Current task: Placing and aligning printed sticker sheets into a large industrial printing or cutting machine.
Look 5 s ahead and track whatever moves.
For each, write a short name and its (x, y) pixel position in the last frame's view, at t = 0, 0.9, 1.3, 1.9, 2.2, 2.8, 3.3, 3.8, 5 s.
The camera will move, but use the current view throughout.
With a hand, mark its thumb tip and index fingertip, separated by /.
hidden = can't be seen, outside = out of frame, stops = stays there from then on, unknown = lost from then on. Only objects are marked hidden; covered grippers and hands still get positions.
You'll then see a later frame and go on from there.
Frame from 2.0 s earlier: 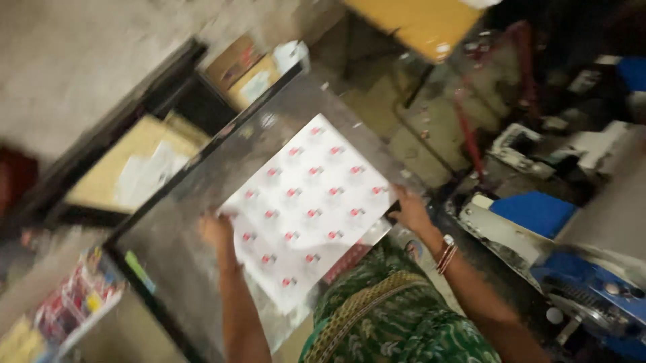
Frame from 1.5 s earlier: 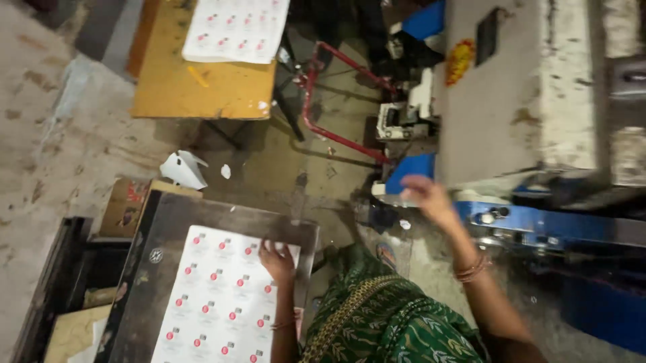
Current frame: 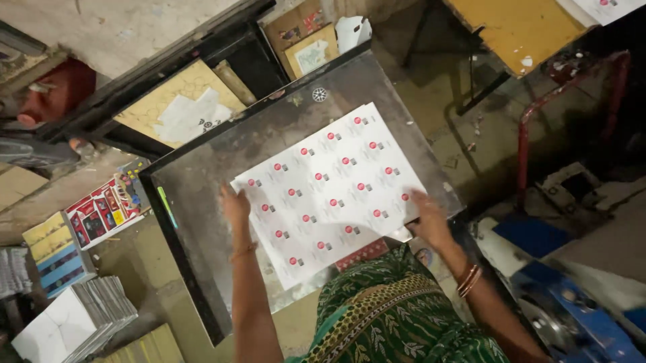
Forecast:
printed sticker sheet: (327, 195) (303, 178) (303, 178) (303, 178) hidden hidden hidden hidden hidden
printed sticker sheet: hidden hidden outside (475, 168) (323, 195) (338, 191) (320, 187) (320, 187) hidden
printed sticker sheet: hidden hidden hidden outside hidden hidden hidden outside (341, 197)
left hand: (243, 190)/(225, 183) (405, 193)/(405, 181) (435, 190)/(435, 176) (368, 180)/(367, 176) (261, 197)/(253, 191) (252, 171)/(254, 166) (384, 201)/(384, 183) (432, 195)/(428, 183) (252, 185)/(242, 176)
right hand: (407, 226)/(410, 193) (535, 260)/(543, 250) outside (409, 227)/(410, 205) (390, 231)/(387, 210) (418, 213)/(428, 186) (483, 247)/(491, 234) outside (425, 225)/(431, 191)

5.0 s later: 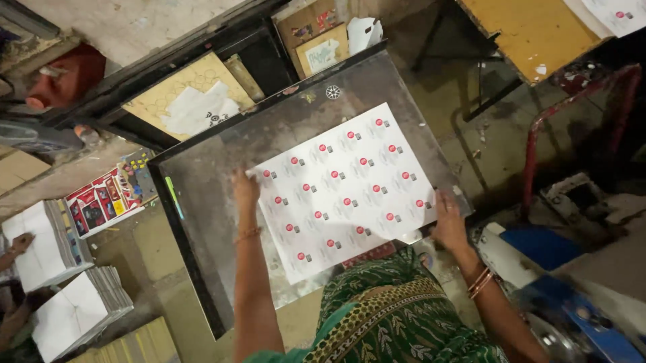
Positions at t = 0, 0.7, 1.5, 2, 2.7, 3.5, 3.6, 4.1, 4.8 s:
printed sticker sheet: hidden hidden outside (385, 179) (354, 192) (455, 220) (455, 220) (455, 220) hidden
printed sticker sheet: hidden hidden hidden outside outside outside outside outside (350, 202)
left hand: (251, 175)/(242, 165) (367, 185)/(364, 172) (455, 210)/(459, 196) (308, 186)/(301, 183) (267, 170)/(268, 165) (408, 184)/(409, 173) (417, 188)/(418, 177) (476, 220)/(475, 200) (267, 201)/(258, 194)
right hand: (425, 227)/(434, 191) (483, 242)/(486, 239) outside (420, 231)/(414, 215) (437, 223)/(449, 200) outside outside (582, 220)/(585, 219) (419, 246)/(420, 220)

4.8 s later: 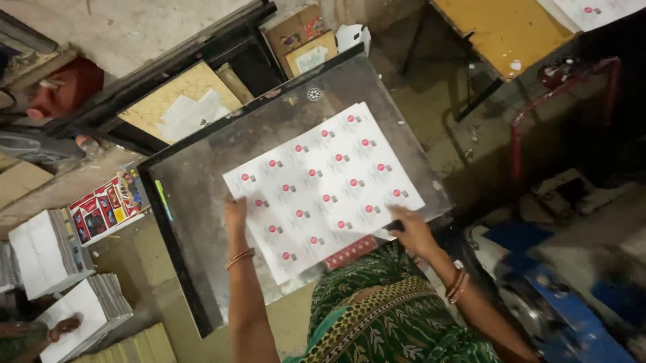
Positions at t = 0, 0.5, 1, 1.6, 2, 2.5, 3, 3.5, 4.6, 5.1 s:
printed sticker sheet: (321, 192) (331, 188) (311, 181) (311, 181) (311, 181) hidden hidden hidden hidden hidden
printed sticker sheet: hidden hidden hidden outside (460, 165) (334, 188) (338, 188) (344, 183) (344, 183) hidden
printed sticker sheet: hidden hidden hidden hidden outside hidden hidden hidden (386, 155) (347, 189)
left hand: (245, 195)/(236, 189) (252, 166)/(250, 160) (396, 197)/(395, 180) (436, 205)/(440, 189) (357, 183)/(360, 173) (255, 190)/(240, 184) (259, 171)/(254, 163) (418, 195)/(418, 181) (305, 176)/(297, 173) (261, 175)/(251, 165)
right hand: (390, 232)/(390, 206) (410, 217)/(426, 194) (541, 257)/(538, 255) outside (398, 219)/(398, 202) (404, 229)/(409, 197) (420, 217)/(432, 191) outside/(640, 295) (409, 214)/(404, 199) (432, 218)/(441, 189)

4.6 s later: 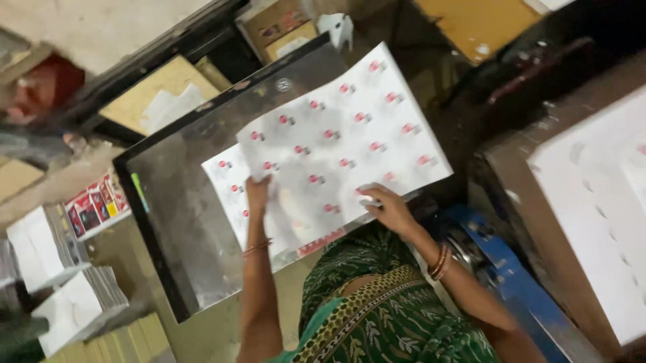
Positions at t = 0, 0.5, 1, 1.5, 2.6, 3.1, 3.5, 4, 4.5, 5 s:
printed sticker sheet: (338, 151) (304, 187) (304, 179) (314, 176) stops
printed sticker sheet: hidden hidden hidden hidden outside hidden hidden hidden outside (601, 191)
left hand: (271, 175)/(264, 173) (229, 176)/(219, 167) (265, 168)/(254, 156) (391, 179)/(390, 165) (362, 160)/(357, 150) (322, 137)/(322, 128) (377, 158)/(381, 152) (381, 170)/(383, 167) (372, 184)/(372, 177) (468, 191)/(458, 182)
right hand: (365, 209)/(361, 194) (394, 212)/(402, 182) (403, 215)/(412, 196) outside (598, 146)/(607, 141) unknown

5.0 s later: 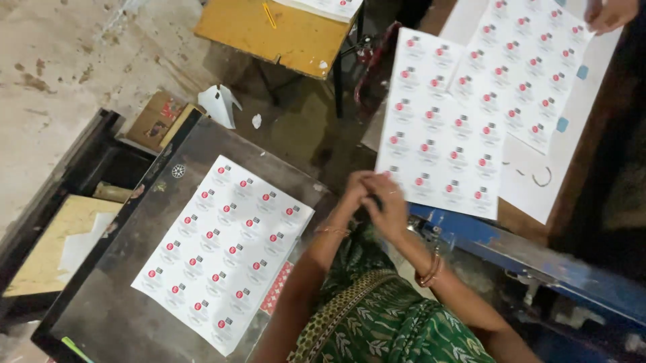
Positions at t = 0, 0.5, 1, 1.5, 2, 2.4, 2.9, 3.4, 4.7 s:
printed sticker sheet: (444, 126) (471, 239) (431, 278) stops
printed sticker sheet: (525, 66) (525, 66) (525, 66) (525, 66) (575, 74) (263, 182) (209, 245) (233, 231) (224, 236)
printed sticker sheet: hidden hidden hidden hidden hidden (450, 82) hidden hidden (369, 136)
left hand: (375, 173)/(366, 169) (380, 247)/(386, 242) (349, 220)/(353, 218) (349, 196)/(350, 195) (354, 207)/(354, 198) (225, 244)/(224, 234) (168, 279)/(140, 289) (181, 247)/(165, 246) (298, 183)/(294, 182)
right hand: (360, 200)/(365, 181) (426, 287)/(421, 261) (427, 254)/(427, 255) outside (492, 127)/(491, 132) (297, 238)/(285, 223) (310, 227)/(293, 194) (331, 215)/(327, 188) (332, 209)/(327, 193)

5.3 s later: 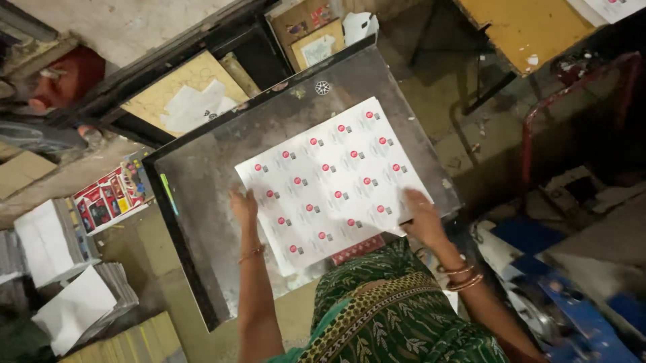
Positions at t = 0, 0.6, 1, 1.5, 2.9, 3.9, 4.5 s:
printed sticker sheet: (331, 184) (337, 181) (377, 184) (377, 184) hidden hidden hidden
printed sticker sheet: hidden hidden hidden outside (338, 188) (374, 173) (374, 173)
printed sticker sheet: hidden hidden hidden hidden hidden outside (454, 163)
left hand: (250, 191)/(241, 189) (274, 163)/(265, 155) (418, 187)/(419, 174) (437, 194)/(437, 180) (257, 166)/(257, 159) (446, 192)/(444, 179) (354, 161)/(352, 165)
right hand: (401, 226)/(404, 192) (418, 216)/(429, 197) (575, 273)/(565, 272) outside (423, 216)/(434, 189) outside (463, 215)/(463, 200)

